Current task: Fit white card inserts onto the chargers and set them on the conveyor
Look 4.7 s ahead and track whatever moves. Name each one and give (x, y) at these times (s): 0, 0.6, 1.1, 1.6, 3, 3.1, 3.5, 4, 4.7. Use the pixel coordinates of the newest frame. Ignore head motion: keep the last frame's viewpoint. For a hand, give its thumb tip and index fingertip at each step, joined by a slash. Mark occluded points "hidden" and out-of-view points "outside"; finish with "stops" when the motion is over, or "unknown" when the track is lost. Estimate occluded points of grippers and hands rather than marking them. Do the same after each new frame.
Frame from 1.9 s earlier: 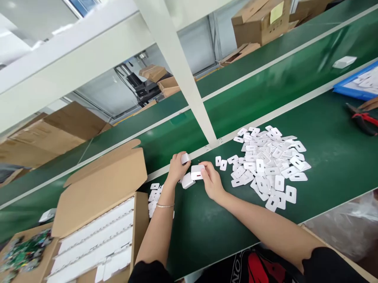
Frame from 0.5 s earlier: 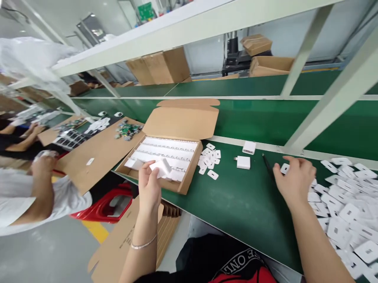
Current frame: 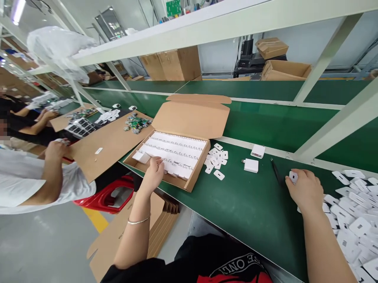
white charger: (251, 165) (253, 164) (258, 181) (253, 179) (254, 177) (253, 177) (254, 180) (252, 178) (158, 158)
white slotted card insert: (294, 177) (284, 173) (281, 173) (264, 174) (255, 181) (255, 181) (256, 180) (254, 180) hidden
left hand: (163, 163)/(162, 160) (264, 174)/(262, 165) (261, 185)/(266, 174) (252, 175)/(258, 176) (252, 177)/(259, 172) (253, 177)/(260, 172) (252, 175)/(264, 175) (246, 169)/(258, 169) (163, 160)/(155, 153)
right hand: (288, 175)/(288, 171) (281, 174)/(277, 167) (282, 171)/(276, 172) (270, 170)/(270, 172) (259, 175)/(256, 174) (259, 175)/(257, 174) (259, 174)/(256, 175) (252, 177)/(255, 173) (299, 177)/(305, 176)

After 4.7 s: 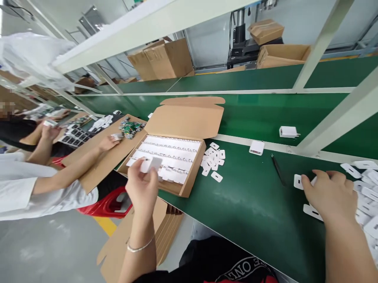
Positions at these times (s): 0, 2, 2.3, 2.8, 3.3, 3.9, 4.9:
white charger: hidden (236, 127) (242, 127) (261, 127) (272, 143) (263, 176) (265, 177)
white slotted card insert: hidden (304, 178) (303, 177) (302, 177) (305, 166) (274, 175) (263, 176)
right hand: (305, 172)/(313, 170) (310, 185)/(301, 169) (301, 183)/(304, 177) (308, 184)/(306, 180) (304, 171)/(305, 166) (275, 179)/(272, 171) (272, 171)/(257, 172)

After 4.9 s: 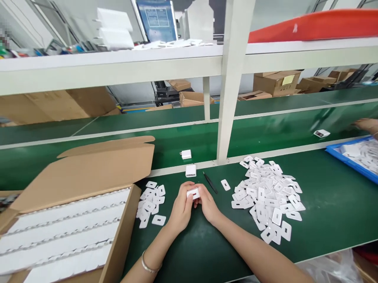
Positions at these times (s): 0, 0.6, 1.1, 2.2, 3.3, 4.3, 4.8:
white charger: (193, 193) (203, 184) (206, 184) (193, 199) (191, 199) (172, 191) outside
white charger: (186, 154) (202, 150) (193, 169) (189, 165) stops
white slotted card insert: (193, 193) (203, 185) (206, 184) (194, 198) (193, 200) hidden hidden
left hand: (190, 193)/(196, 189) (202, 153)/(201, 147) (193, 172)/(191, 163) (189, 194)/(198, 193) (188, 195)/(198, 192) (168, 188)/(173, 177) outside
right hand: (198, 186)/(192, 190) (211, 178)/(202, 185) (214, 178)/(204, 185) (197, 190)/(193, 193) (192, 194)/(192, 193) (219, 176)/(221, 170) (222, 175)/(228, 174)

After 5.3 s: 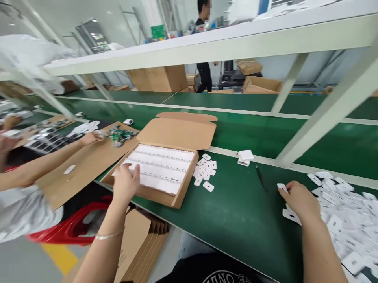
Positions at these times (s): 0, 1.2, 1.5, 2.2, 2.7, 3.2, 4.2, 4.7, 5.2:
white charger: (246, 156) (249, 182) (248, 186) (246, 185) (248, 185) (248, 186) (247, 184) (244, 181) (220, 164)
white slotted card insert: (282, 189) (280, 173) (263, 177) (247, 186) (248, 187) (248, 187) (248, 186) (244, 186) hidden
left hand: (140, 165)/(136, 165) (251, 186)/(259, 175) (251, 192)/(254, 180) (245, 184)/(252, 181) (246, 184)/(253, 179) (244, 183)/(251, 181) (246, 184)/(253, 179) (235, 172)/(246, 174) (218, 164)/(213, 154)
right hand: (281, 186)/(285, 188) (283, 176)/(279, 169) (267, 177)/(266, 176) (255, 181)/(254, 173) (254, 180)/(248, 181) (260, 179)/(247, 182) (252, 181)/(246, 180) (252, 183)/(245, 173) (273, 179)/(278, 186)

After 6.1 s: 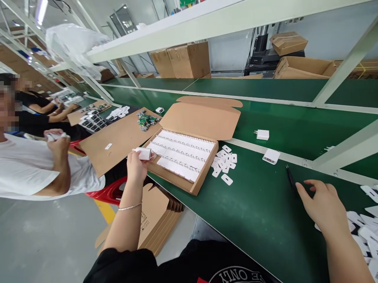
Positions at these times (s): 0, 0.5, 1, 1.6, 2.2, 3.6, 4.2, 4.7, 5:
white charger: (144, 153) (152, 159) hidden hidden hidden hidden hidden hidden hidden
white charger: hidden hidden hidden hidden (265, 186) (273, 182) (278, 185) (278, 187) (279, 188)
white slotted card insert: hidden hidden (158, 148) (285, 193) (285, 193) (276, 184) (274, 191) stops
left hand: (142, 148)/(141, 150) (159, 151)/(152, 152) (159, 142)/(156, 149) (273, 179)/(266, 186) (274, 185)/(271, 176) (273, 174)/(278, 177) (277, 183)/(281, 176) (274, 183)/(286, 184) (276, 183)/(287, 190)
right hand: (300, 182)/(302, 183) (297, 184)/(299, 186) (325, 193)/(328, 189) (319, 198)/(324, 203) outside (281, 182)/(274, 179) (283, 186)/(277, 179) (284, 189)/(276, 182) (286, 186)/(276, 185)

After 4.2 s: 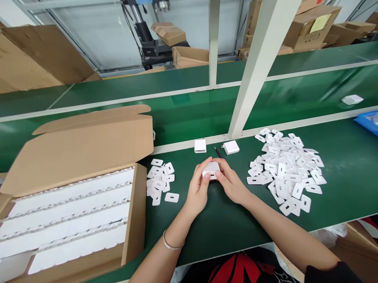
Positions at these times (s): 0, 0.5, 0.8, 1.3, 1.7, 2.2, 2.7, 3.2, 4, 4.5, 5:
white charger: (211, 170) (211, 173) (212, 174) (213, 176) (213, 176) (214, 175) (210, 177) (206, 170) (9, 258) outside hidden
left hand: (208, 171)/(211, 159) (205, 174)/(216, 165) (207, 172)/(218, 170) (208, 172)/(217, 171) (202, 171)/(216, 170) (206, 172)/(216, 172) (202, 173)/(212, 172) (203, 166)/(202, 159) (15, 255)/(2, 257) (18, 250)/(29, 247) unknown
right hand: (213, 170)/(209, 163) (214, 174)/(209, 167) (214, 170)/(210, 169) (212, 170)/(210, 174) (223, 165)/(207, 174) (217, 167)/(207, 171) (209, 178)/(206, 170) (209, 180)/(207, 159) (227, 157)/(233, 154) stops

